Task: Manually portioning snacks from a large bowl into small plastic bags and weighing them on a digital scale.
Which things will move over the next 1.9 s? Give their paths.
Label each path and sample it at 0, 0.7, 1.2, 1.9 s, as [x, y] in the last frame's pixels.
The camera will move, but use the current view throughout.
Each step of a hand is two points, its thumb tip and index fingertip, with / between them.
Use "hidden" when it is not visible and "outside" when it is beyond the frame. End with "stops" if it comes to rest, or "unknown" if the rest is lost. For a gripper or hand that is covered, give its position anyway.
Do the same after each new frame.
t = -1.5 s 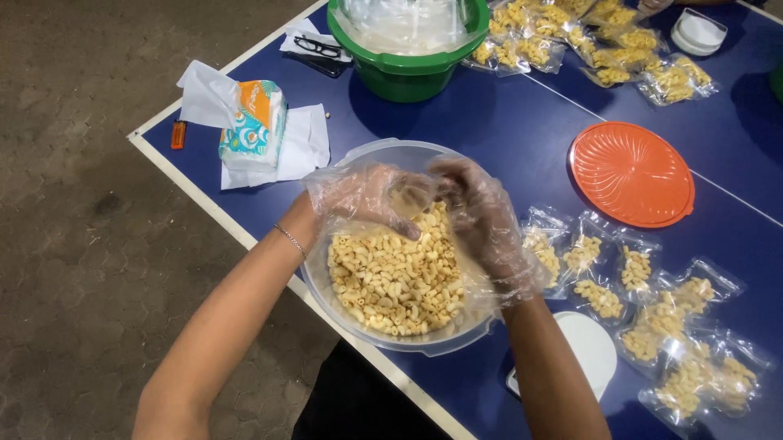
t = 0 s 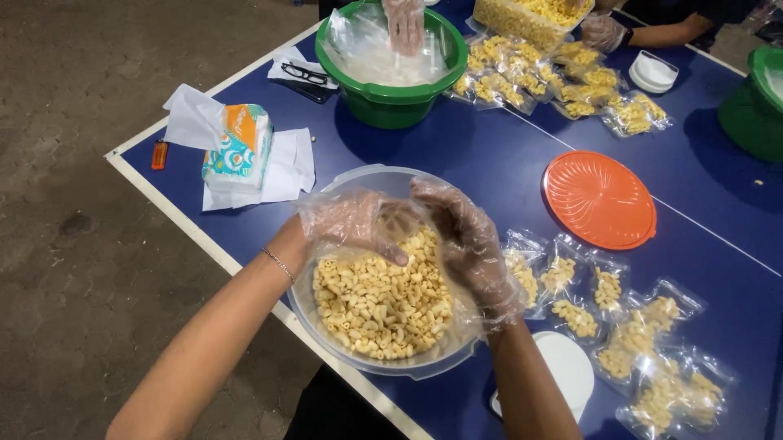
small clear plastic bag: [401, 220] [398, 212] [385, 188] [387, 194]
handful of yellow snacks: hidden hidden [417, 298] [427, 218]
left hand: [410, 267]/[412, 232] [407, 221]/[387, 227] [410, 195]/[418, 172] [418, 199]/[423, 188]
right hand: [429, 207]/[414, 196] [432, 194]/[430, 182] [393, 264]/[396, 251] [407, 227]/[404, 215]

